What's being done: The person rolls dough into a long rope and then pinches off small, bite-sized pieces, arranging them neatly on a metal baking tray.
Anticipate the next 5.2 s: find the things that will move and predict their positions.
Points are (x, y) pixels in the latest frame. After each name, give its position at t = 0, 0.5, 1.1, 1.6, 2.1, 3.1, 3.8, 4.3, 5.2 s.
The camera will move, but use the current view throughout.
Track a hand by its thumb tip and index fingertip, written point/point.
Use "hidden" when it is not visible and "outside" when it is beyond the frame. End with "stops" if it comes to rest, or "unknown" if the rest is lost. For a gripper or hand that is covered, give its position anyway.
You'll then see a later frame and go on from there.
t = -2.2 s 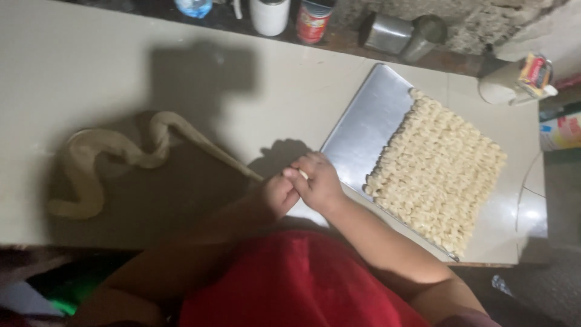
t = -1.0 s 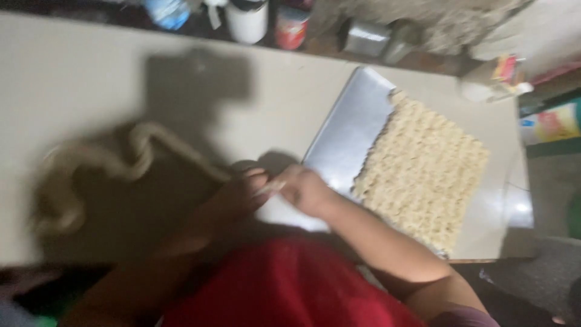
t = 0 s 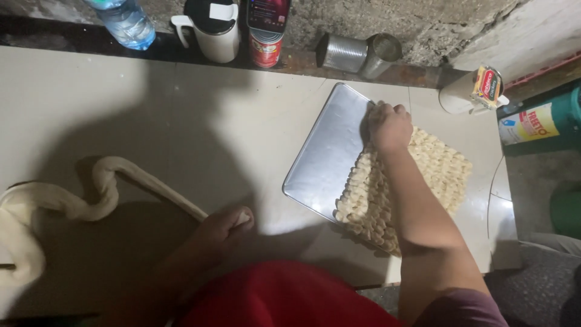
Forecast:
long dough rope: (98, 209) (96, 218) (100, 211) (101, 214) (113, 189) (109, 183) (112, 179) (106, 205) (103, 210)
small dough piece: hidden (267, 203) (366, 123) hidden hidden hidden hidden hidden hidden
left hand: (247, 225)/(238, 235) (249, 221)/(251, 208) (259, 215)/(262, 213) (257, 225)/(257, 197) (256, 229)/(264, 220) (235, 230)/(247, 207) (246, 232)/(250, 222) (227, 243)/(226, 246) (237, 228)/(235, 216)
right hand: (379, 109)/(383, 114) (251, 210)/(252, 197) (353, 137)/(354, 133) (251, 229)/(252, 213) (245, 225)/(257, 217) (296, 171)/(289, 161) (244, 211)/(237, 207) (372, 128)/(374, 133) (241, 217)/(238, 203)

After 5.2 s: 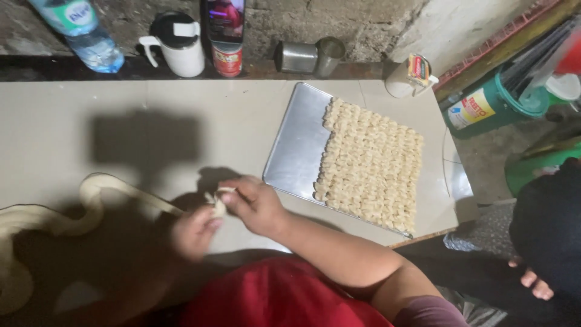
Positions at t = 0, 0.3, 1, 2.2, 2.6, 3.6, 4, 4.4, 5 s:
long dough rope: (91, 211) (90, 211) (93, 210) (98, 245) (87, 243) (141, 287) (152, 284) (162, 287) (62, 256)
left hand: (223, 221)/(220, 211) (237, 230)/(234, 231) (236, 240)/(241, 213) (42, 291)/outside (60, 273)/(48, 260) (103, 313)/(81, 277) (147, 298)/(109, 266) (113, 269)/(114, 255) outside
right hand: (225, 196)/(221, 186) (224, 212)/(240, 211) (316, 119)/(320, 128) (209, 208)/(213, 199) (240, 221)/(240, 201) (263, 223)/(265, 194) (239, 260)/(224, 219) (244, 225)/(250, 213) (214, 266)/(203, 234)

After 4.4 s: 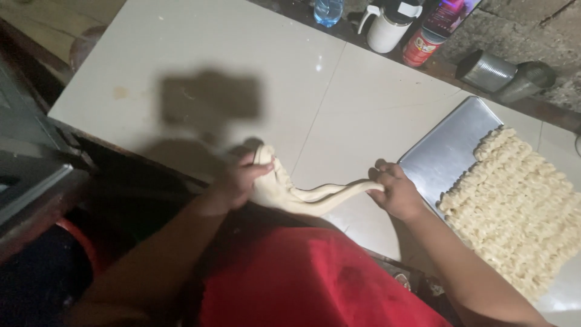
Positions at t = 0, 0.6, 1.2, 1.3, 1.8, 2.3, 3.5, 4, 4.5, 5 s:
long dough rope: (286, 198) (239, 137) (238, 116) (247, 125) (258, 144) (263, 143) (287, 160) (281, 152) (245, 133) (264, 141)
left hand: (270, 163)/(269, 155) (109, 113)/(112, 95) (226, 76)/(222, 50) (214, 108)/(217, 83) (235, 157)/(247, 120) (246, 155)/(250, 125) (245, 110)/(253, 97) (261, 155)/(264, 124) (324, 164)/(336, 123) (317, 209)/(340, 187)
right hand: (365, 190)/(374, 183) (333, 205)/(340, 175) (299, 185)/(312, 167) (309, 192)/(321, 174) (324, 200)/(346, 181) (364, 229)/(390, 215) (328, 206)/(345, 172) (345, 182)/(349, 178) (340, 176)/(364, 142) (330, 221)/(354, 194)

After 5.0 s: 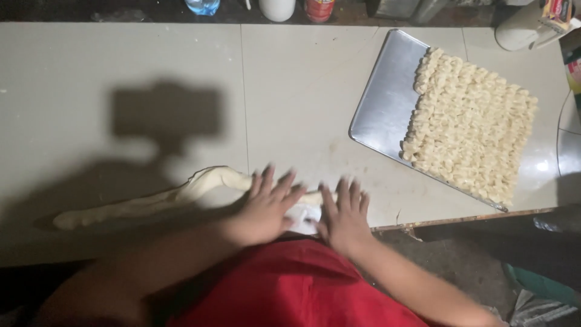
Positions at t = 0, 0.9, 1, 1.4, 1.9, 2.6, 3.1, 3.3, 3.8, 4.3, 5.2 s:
long dough rope: (204, 180) (196, 210) (202, 213) (171, 188) (194, 178) (160, 203) (193, 142) (197, 145) (219, 158) (219, 160) (250, 174)
left hand: (293, 223)/(305, 189) (234, 234)/(233, 204) (238, 245)/(233, 211) (235, 187)/(222, 152) (196, 199)/(189, 189) (95, 245)/(86, 221) (266, 174)/(262, 136) (281, 186)/(279, 169) (304, 213)/(307, 175) (295, 209)/(311, 181) (375, 189)/(373, 181)
right hand: (311, 226)/(322, 187) (261, 231)/(256, 192) (254, 235)/(259, 190) (264, 181)/(253, 150) (196, 165)/(186, 125) (171, 189)/(172, 150) (350, 213)/(351, 207) (353, 209)/(359, 196) (347, 219)/(353, 186) (364, 217)/(357, 194) (398, 168)/(394, 152)

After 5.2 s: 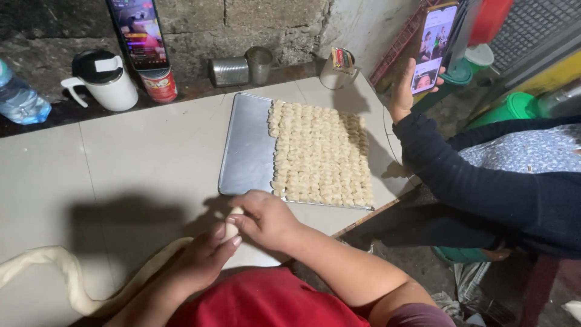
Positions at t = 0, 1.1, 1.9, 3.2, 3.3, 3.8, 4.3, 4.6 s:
long dough rope: (73, 277) (49, 261) (53, 262) (56, 252) stops
small dough piece: hidden hidden hidden hidden hidden hidden (217, 212) (229, 184)
left hand: (237, 239)/(240, 231) (172, 247)/(172, 257) (185, 250)/(183, 251) (198, 241)/(201, 246) (200, 239)/(202, 246) (210, 236)/(217, 211) (224, 221)/(217, 230) (235, 244)/(238, 235)
right hand: (232, 217)/(230, 203) (318, 301)/(329, 294) (296, 320)/outside (280, 145)/(273, 140) (275, 143)/(266, 133) (228, 195)/(227, 188) (204, 227)/(209, 202) (224, 184)/(243, 186)

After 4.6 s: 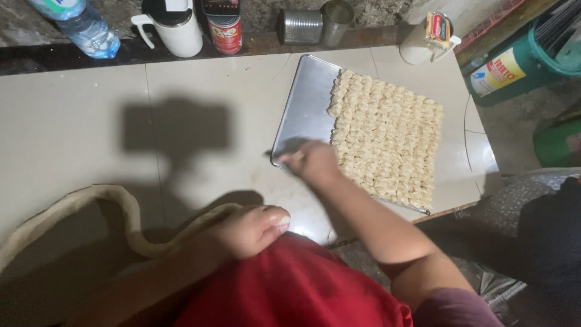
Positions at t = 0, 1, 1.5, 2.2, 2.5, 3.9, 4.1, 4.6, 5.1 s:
small dough piece: hidden hidden hidden hidden hidden (262, 187) (281, 170) (321, 135) hidden
left hand: (283, 223)/(287, 214) (279, 203)/(274, 191) (259, 204)/(266, 196) (269, 205)/(270, 166) (278, 200)/(274, 188) (259, 204)/(248, 165) (260, 204)/(255, 205) (253, 207)/(257, 199) (250, 210)/(251, 177)
right hand: (280, 158)/(298, 162) (280, 175)/(278, 171) (325, 141)/(324, 133) (262, 201)/(263, 193) (254, 198)/(258, 174) (254, 196)/(252, 184) (255, 188)/(254, 181) (319, 145)/(322, 135) (255, 204)/(259, 191)

